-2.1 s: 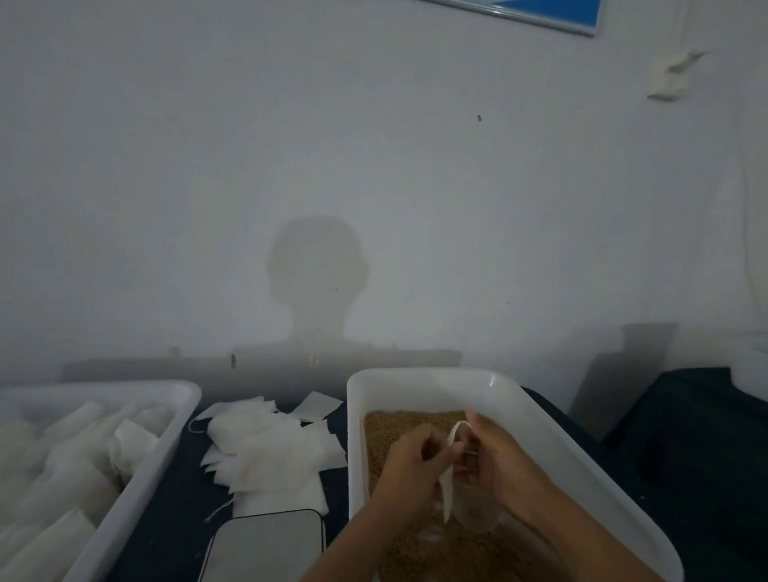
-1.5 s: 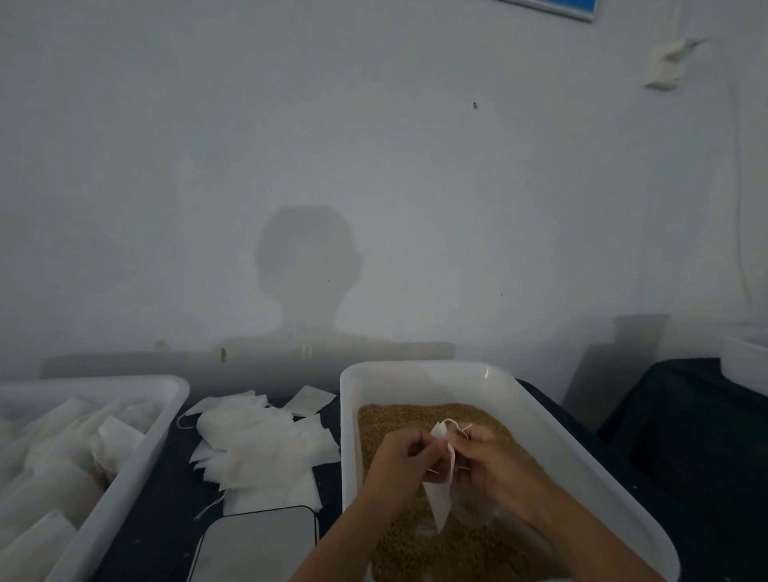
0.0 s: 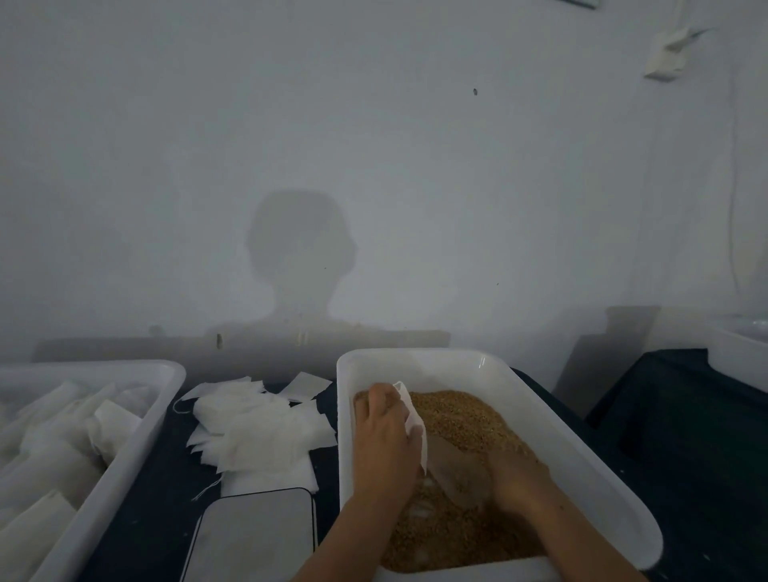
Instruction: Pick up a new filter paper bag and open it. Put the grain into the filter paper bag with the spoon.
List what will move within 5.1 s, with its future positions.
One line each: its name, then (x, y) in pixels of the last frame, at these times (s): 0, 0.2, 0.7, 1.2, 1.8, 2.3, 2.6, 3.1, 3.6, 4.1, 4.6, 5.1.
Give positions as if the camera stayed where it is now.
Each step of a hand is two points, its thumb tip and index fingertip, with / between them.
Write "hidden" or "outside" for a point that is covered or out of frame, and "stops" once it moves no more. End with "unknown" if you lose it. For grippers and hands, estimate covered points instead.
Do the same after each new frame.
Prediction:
white filter paper bag: (415, 426) (406, 411) (424, 483) (414, 446) (436, 453) (431, 468) (431, 470) (426, 468) (417, 439) (419, 428) (411, 401) (282, 439)
clear plastic scoop: (468, 479) (466, 461) (464, 454) (462, 422) (503, 436) (496, 430) (498, 424) (501, 413) (464, 460) (455, 460) stops
left hand: (418, 411)/(408, 400) (417, 413)/(411, 404) (399, 409)/(395, 402) (406, 430)/(414, 429) (431, 447)/(438, 447) (440, 445)/(439, 443) (434, 441)/(439, 442) (426, 433)/(424, 438) (400, 404)/(400, 415) (395, 399)/(394, 411) (392, 392)/(379, 379) (263, 428)/(237, 469)
right hand: (484, 492)/(481, 476) (493, 468)/(491, 477) (487, 439)/(483, 431) (479, 423)/(487, 426) (535, 441)/(540, 428) (522, 427)/(525, 410) (522, 419)/(524, 400) (526, 418)/(544, 423) (477, 459)/(482, 461) (427, 412)/(431, 421) (432, 383)/(427, 405) (307, 418)/(304, 443)

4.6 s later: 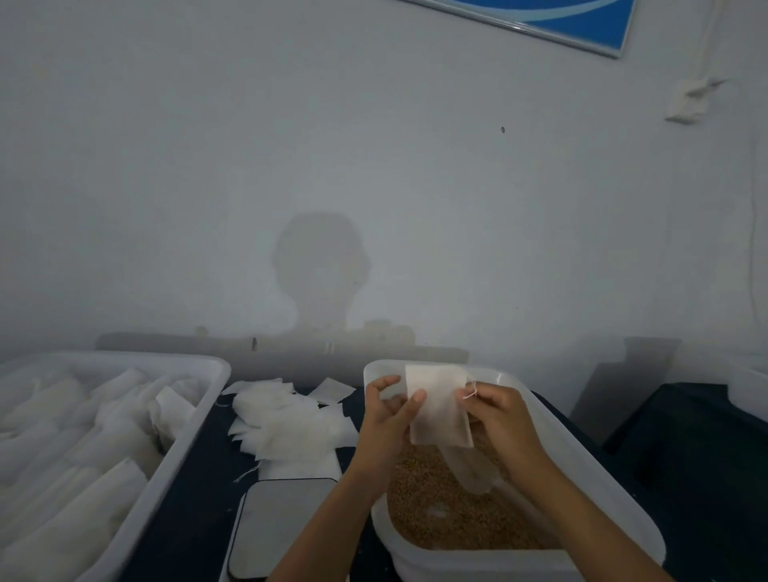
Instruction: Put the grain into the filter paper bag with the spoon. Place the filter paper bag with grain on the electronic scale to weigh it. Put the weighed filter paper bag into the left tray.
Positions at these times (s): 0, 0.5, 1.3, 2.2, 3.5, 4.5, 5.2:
white filter paper bag: (437, 406) (325, 429) (297, 494) (298, 495) (273, 481) (142, 427) hidden
left hand: (421, 396)/(409, 384) (311, 417)/(291, 449) (261, 469)/(257, 463) (208, 487)/(216, 475) (285, 457)/(271, 428) (137, 440)/(128, 430) (147, 385)/(155, 383)
right hand: (456, 391)/(451, 410) (346, 413)/(341, 435) (328, 466)/(324, 455) (345, 477)/(337, 458) (286, 466)/(273, 447) (148, 451)/(156, 437) (273, 418)/(260, 408)

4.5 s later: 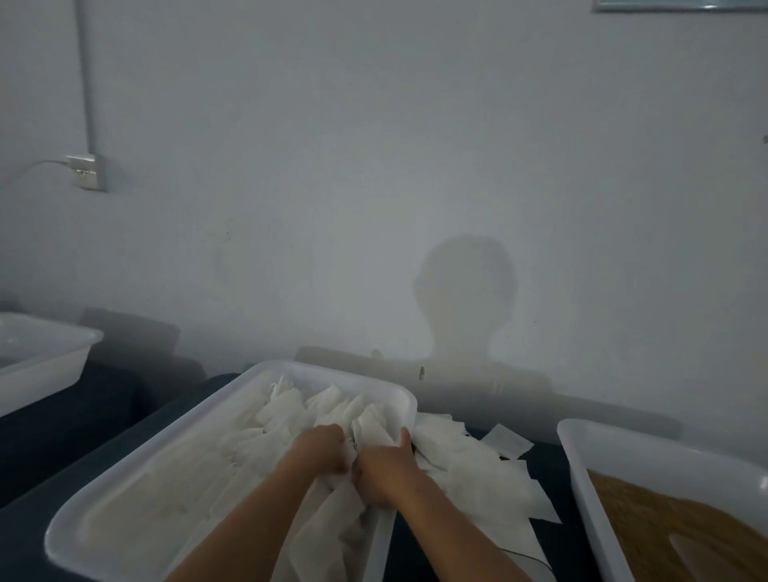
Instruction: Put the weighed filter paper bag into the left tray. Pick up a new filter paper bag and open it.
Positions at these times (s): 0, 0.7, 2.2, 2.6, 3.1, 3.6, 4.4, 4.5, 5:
white filter paper bag: hidden hidden (716, 538) outside outside outside outside outside outside
clear plastic scoop: (710, 562) (710, 562) (710, 562) (710, 562) (710, 562) (710, 562) outside outside outside
left hand: (347, 459)/(336, 446) (358, 410)/(362, 408) (712, 486)/(709, 508) (731, 535)/(732, 569) (753, 550)/(750, 569) (724, 558)/(741, 569) (727, 571)/(730, 572) (726, 576)/(726, 577) outside/(708, 571)
right hand: (360, 475)/(361, 460) (469, 469)/(453, 453) (725, 504)/(733, 529) (740, 561)/(728, 574) (741, 550)/(749, 578) outside outside outside outside

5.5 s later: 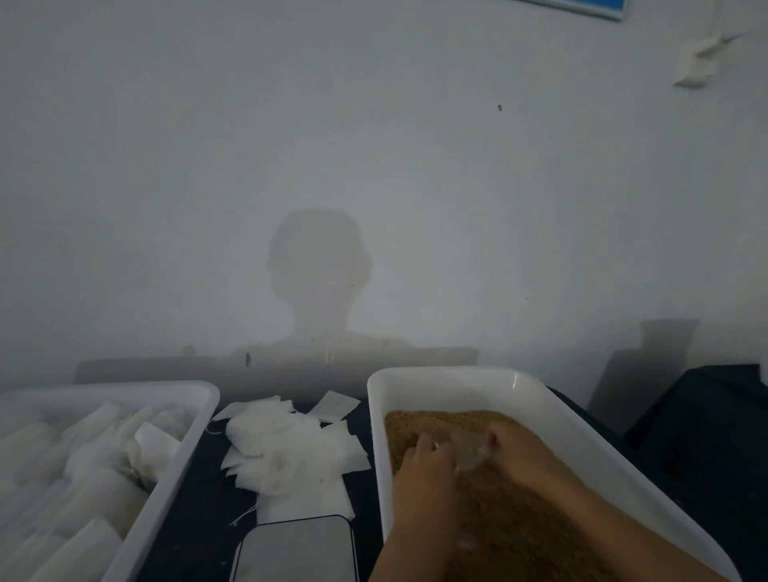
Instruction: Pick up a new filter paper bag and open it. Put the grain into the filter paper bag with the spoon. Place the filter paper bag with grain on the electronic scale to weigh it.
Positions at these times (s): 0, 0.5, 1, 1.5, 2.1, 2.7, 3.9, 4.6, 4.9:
white filter paper bag: (457, 514) (462, 470) (473, 501) (474, 494) (457, 475) (452, 462) (296, 545) (290, 547) (290, 547)
clear plastic scoop: (470, 451) (538, 466) (539, 456) (530, 438) (505, 487) (489, 487) stops
left hand: (451, 467)/(454, 449) (457, 467)/(464, 465) (469, 478)/(470, 473) (461, 471)/(471, 473) (431, 431)/(439, 443) (430, 423)/(438, 421) (280, 530)/(256, 553) (213, 510)/(219, 506) (182, 523)/(198, 517)
right hand: (476, 446)/(485, 454) (572, 469)/(581, 467) (569, 450)/(573, 435) (559, 421)/(554, 406) (520, 483)/(530, 504) (460, 457)/(455, 458) (312, 528)/(323, 539) (337, 513)/(327, 492) (346, 517)/(334, 497)

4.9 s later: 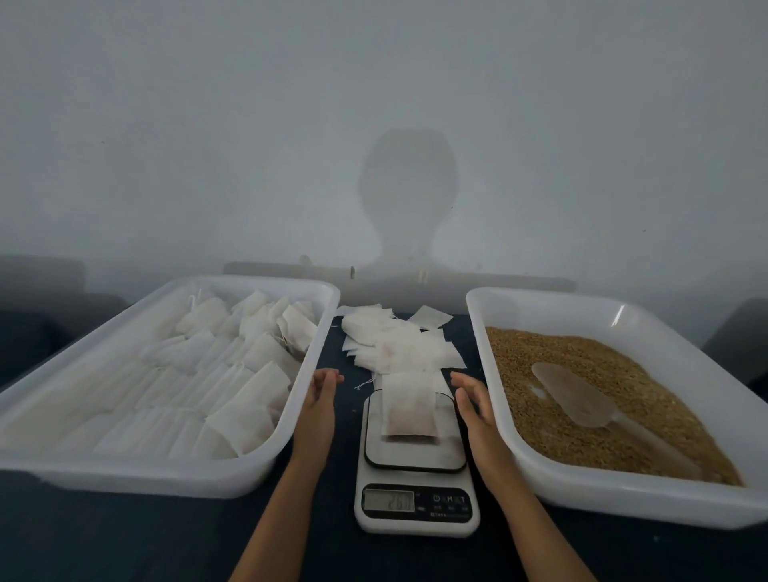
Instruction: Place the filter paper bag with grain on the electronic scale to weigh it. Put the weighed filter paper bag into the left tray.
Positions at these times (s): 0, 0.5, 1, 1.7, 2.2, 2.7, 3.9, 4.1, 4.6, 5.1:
white filter paper bag: (409, 406) (409, 406) (411, 405) (358, 326) (282, 346) (283, 345) hidden hidden hidden hidden
white filter paper bag: hidden hidden hidden hidden hidden hidden (406, 321) (437, 297) (583, 353) (596, 381)
left hand: (329, 375)/(339, 374) (343, 386)/(351, 381) (409, 378)/(385, 368) (351, 304)/(346, 301) (289, 353)/(279, 341) (282, 350)/(272, 335) (369, 325)/(371, 322) (406, 303)/(409, 301) (586, 306)/(583, 323) (588, 345)/(597, 364)
right hand: (454, 393)/(444, 376) (451, 393)/(441, 382) (426, 384)/(426, 370) (350, 303)/(348, 291) (308, 326)/(292, 320) (300, 333)/(283, 343) (415, 319)/(408, 320) (450, 284)/(454, 290) (594, 333)/(586, 336) (595, 333)/(581, 367)

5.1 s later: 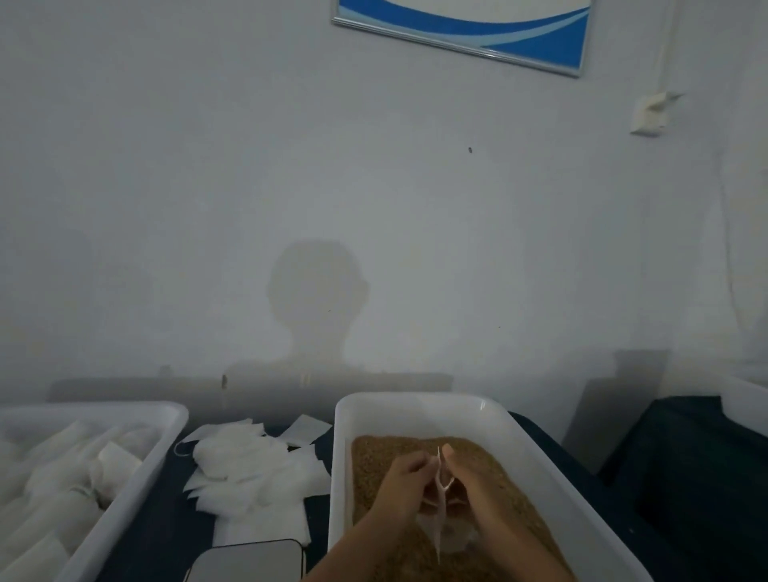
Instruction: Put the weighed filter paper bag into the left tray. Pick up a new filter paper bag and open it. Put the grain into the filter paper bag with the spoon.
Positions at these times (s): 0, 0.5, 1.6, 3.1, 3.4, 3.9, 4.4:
white filter paper bag: (440, 502) (435, 510) (413, 516) (407, 482) (426, 502) (427, 523) (410, 495)
clear plastic scoop: (456, 530) (456, 530) (451, 525) (492, 469) (500, 486) (498, 462) (502, 478)
left hand: (434, 458)/(438, 482) (441, 489)/(435, 495) (394, 455)/(393, 465) (395, 462)/(408, 464) (431, 488)/(435, 487) (438, 499)/(442, 496) (393, 459)/(405, 455)
right hand: (437, 445)/(427, 486) (436, 477)/(433, 491) (472, 531)/(468, 541) (515, 480)/(526, 474) (537, 495)/(546, 481) (522, 454)/(517, 435) (524, 475)/(537, 470)

